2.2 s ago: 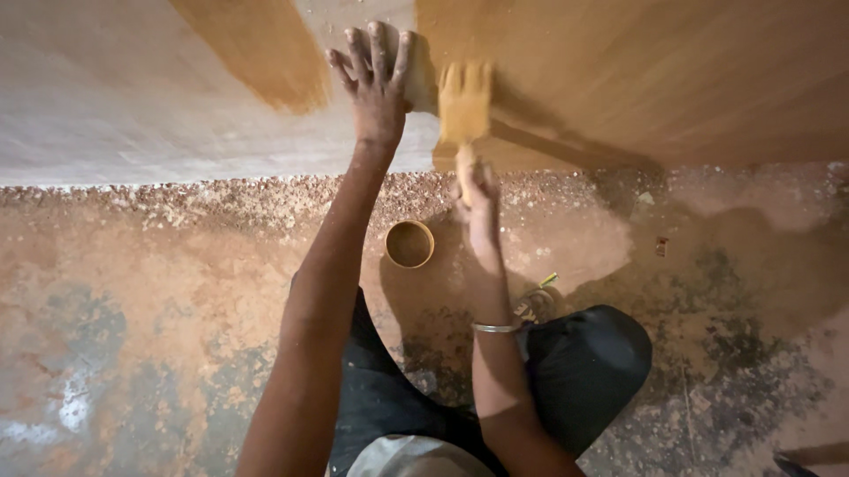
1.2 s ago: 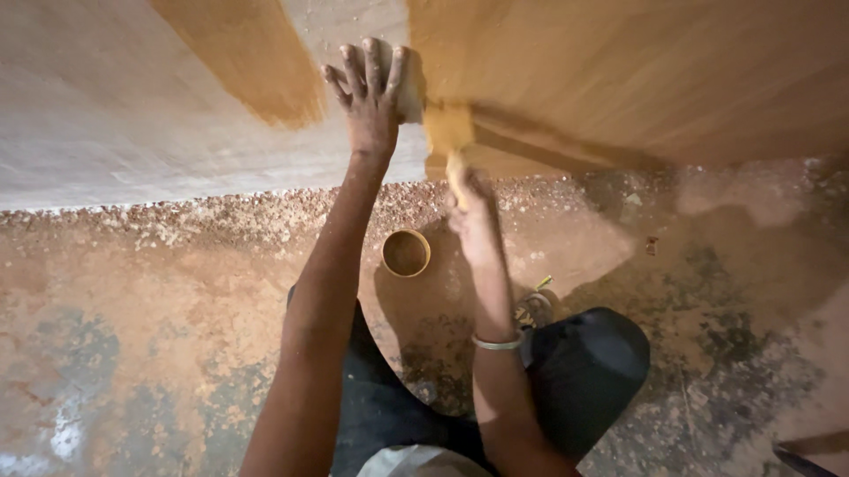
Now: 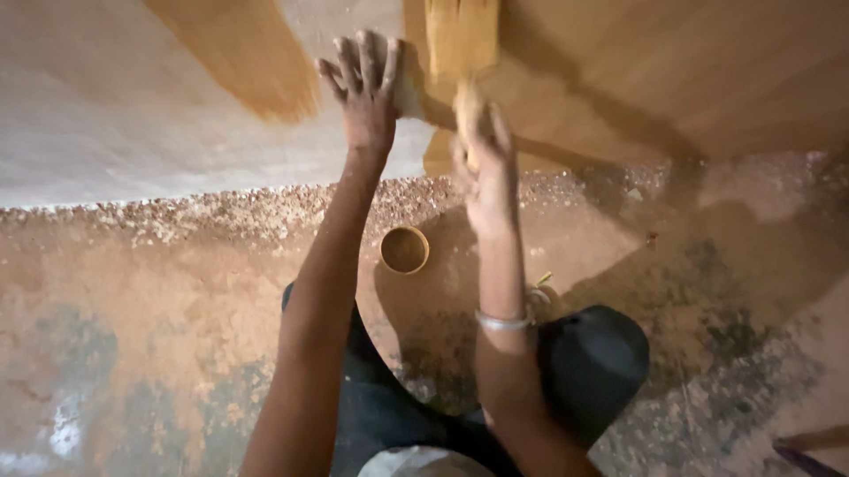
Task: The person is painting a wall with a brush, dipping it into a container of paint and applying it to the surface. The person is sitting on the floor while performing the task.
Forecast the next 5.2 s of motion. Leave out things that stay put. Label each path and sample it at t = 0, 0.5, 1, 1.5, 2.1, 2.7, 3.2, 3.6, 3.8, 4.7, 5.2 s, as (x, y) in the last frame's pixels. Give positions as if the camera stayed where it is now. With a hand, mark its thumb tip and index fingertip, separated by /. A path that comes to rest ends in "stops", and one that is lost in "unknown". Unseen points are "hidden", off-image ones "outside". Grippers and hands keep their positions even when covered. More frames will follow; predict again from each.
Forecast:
wide paint brush: (466, 73) (507, 61) (453, 183) (479, 65) (496, 60) (457, 148) (475, 84) (523, 38) (486, 70) (456, 186) (518, 59)
left hand: (395, 107)/(396, 43) (389, 103)/(396, 47) (386, 101)/(398, 44) (378, 94)/(398, 45) (382, 96)/(397, 43) (383, 97)/(397, 46) (387, 103)/(397, 46) (387, 98)/(395, 46) (384, 99)/(395, 45) (398, 112)/(396, 46) (387, 106)/(394, 47)
right hand: (470, 127)/(456, 115) (513, 133)/(497, 106) (454, 188)/(448, 195) (486, 128)/(473, 103) (501, 130)/(488, 106) (464, 176)/(457, 166) (485, 141)/(473, 109) (521, 108)/(506, 79) (489, 140)/(482, 110) (457, 201)/(452, 200) (523, 129)/(504, 107)

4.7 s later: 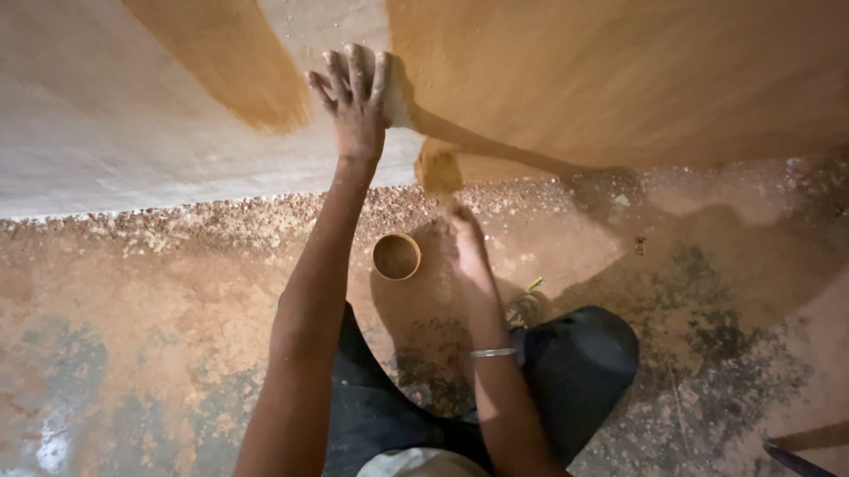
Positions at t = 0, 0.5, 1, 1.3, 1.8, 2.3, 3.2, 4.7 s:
wide paint brush: (443, 189) (496, 65) (439, 152) (479, 63) (455, 129) (441, 150) (442, 185) (445, 160)
left hand: (386, 119)/(382, 54) (375, 113)/(380, 56) (378, 112)/(383, 56) (367, 110)/(382, 59) (377, 109)/(383, 56) stops
right hand: (444, 204)/(440, 203) (502, 132)/(485, 111) (446, 184)/(441, 181) (482, 129)/(469, 112) (460, 172)/(457, 151) (445, 182)/(438, 176) (443, 193)/(441, 201) (448, 192)/(441, 192)

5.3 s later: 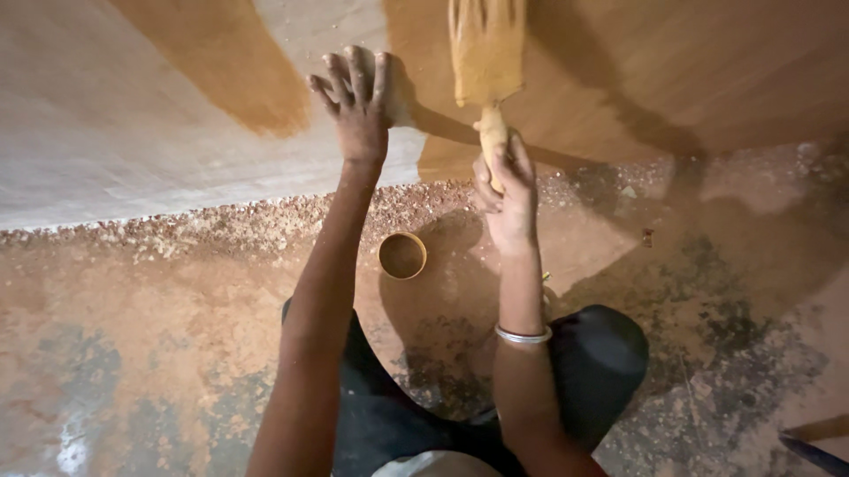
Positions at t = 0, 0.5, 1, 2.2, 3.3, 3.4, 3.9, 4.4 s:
wide paint brush: (488, 98) (424, 212) (403, 248) (403, 257) (435, 261) (437, 262) (439, 263) (426, 254)
left hand: (371, 107)/(384, 55) (370, 128)/(383, 83) (374, 247)/(363, 234) (383, 257)/(365, 249) (374, 254)/(368, 237) stops
right hand: (494, 156)/(480, 132) (439, 220)/(441, 216) (403, 248)/(416, 243) (422, 255)/(418, 249) (471, 274)/(445, 257) (472, 274)/(446, 257) (474, 275)/(448, 260) (450, 256)/(446, 251)

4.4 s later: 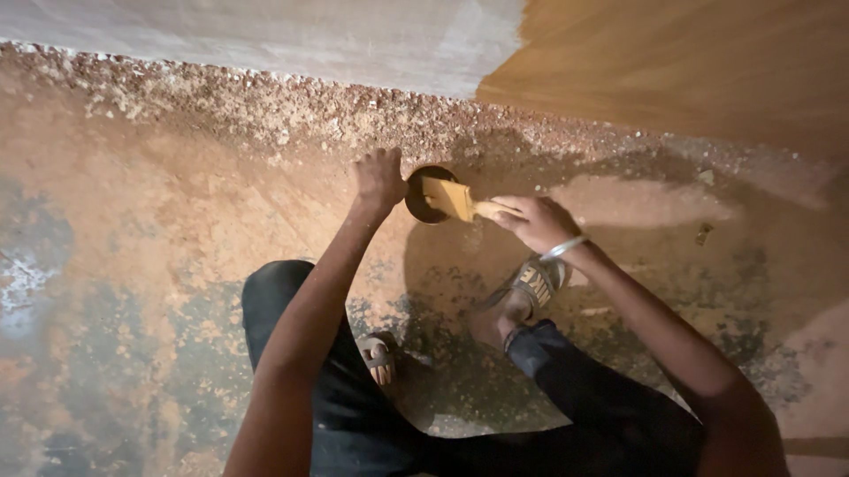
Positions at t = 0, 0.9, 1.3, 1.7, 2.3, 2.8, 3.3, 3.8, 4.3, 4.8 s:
wide paint brush: (467, 205) (513, 206) (521, 175) (539, 146) (512, 135) (630, 2) (532, 88) outside (537, 88) (584, 38)
small round paint container: (432, 195) (433, 194) (433, 195) (413, 190) stops
left hand: (403, 183)/(395, 160) (402, 179)/(399, 160) (407, 185)/(401, 167) (390, 173)/(382, 134) (450, 78)/outside outside outside outside outside outside
right hand: (498, 218)/(493, 207) (539, 208)/(536, 209) (550, 187)/(542, 187) (571, 169)/(558, 166) (517, 176)/(504, 181) (607, 85)/(573, 74) (524, 117)/(512, 134) (686, 88)/(634, 84) (530, 112)/(514, 144) (579, 93)/(535, 121)

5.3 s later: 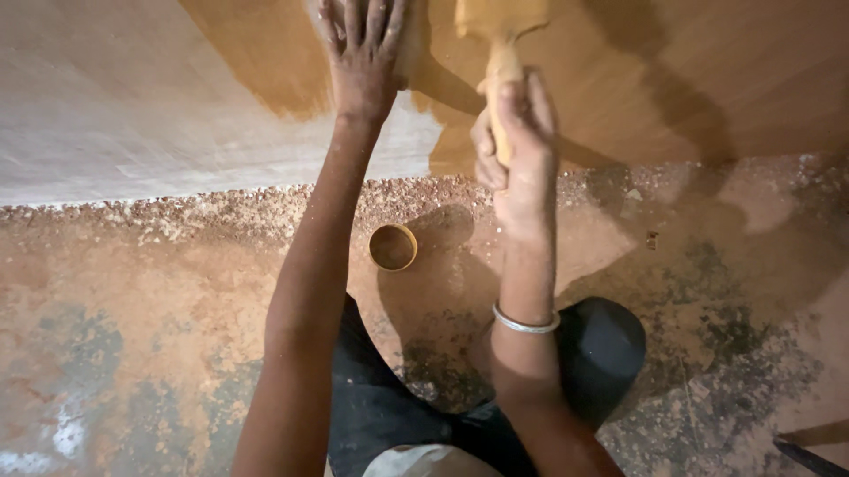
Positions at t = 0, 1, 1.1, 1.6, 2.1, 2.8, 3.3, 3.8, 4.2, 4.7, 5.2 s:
wide paint brush: (503, 40) (475, 72) (455, 129) (529, 35) (459, 139) (457, 178) (529, 11) (456, 119) (500, 1) (477, 78) (449, 160)
left hand: (404, 79)/outside (401, 78)/outside (401, 75)/outside (379, 55)/outside (392, 57)/outside (395, 85)/outside (393, 91)/outside (400, 77)/outside stops
right hand: (507, 94)/(482, 101) (479, 115)/(463, 127) (460, 147)/(450, 166) (527, 82)/(505, 86) (462, 153)/(456, 168) (456, 179)/(448, 195) (528, 79)/(506, 83) (462, 140)/(455, 160) (497, 64)/(480, 76) (481, 125)/(464, 134) (448, 166)/(443, 173)

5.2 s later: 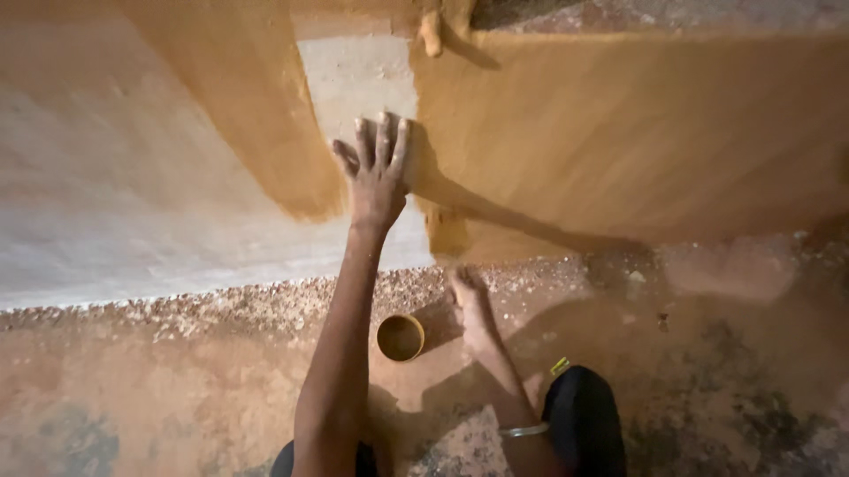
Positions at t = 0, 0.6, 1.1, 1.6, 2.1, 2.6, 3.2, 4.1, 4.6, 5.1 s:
wide paint brush: (451, 254) (464, 151) (471, 186) (463, 256) (484, 165) (450, 208) (444, 260) (443, 236) (447, 212) (466, 174)
left hand: (402, 185)/(403, 123) (402, 185)/(402, 122) (402, 185)/(402, 122) (399, 183)/(400, 122) (395, 183)/(399, 121) (400, 179)/(400, 120) (400, 183)/(404, 122) (386, 174)/(405, 120) (400, 187)/(400, 125) (388, 177)/(401, 123)
right hand: (450, 260)/(446, 266) (465, 192)/(453, 195) (480, 225)/(466, 224) (462, 265)/(456, 271) (484, 207)/(469, 202) (459, 237)/(448, 247) (443, 269)/(437, 276) (448, 248)/(437, 262) (452, 241)/(441, 244) (472, 217)/(456, 216)

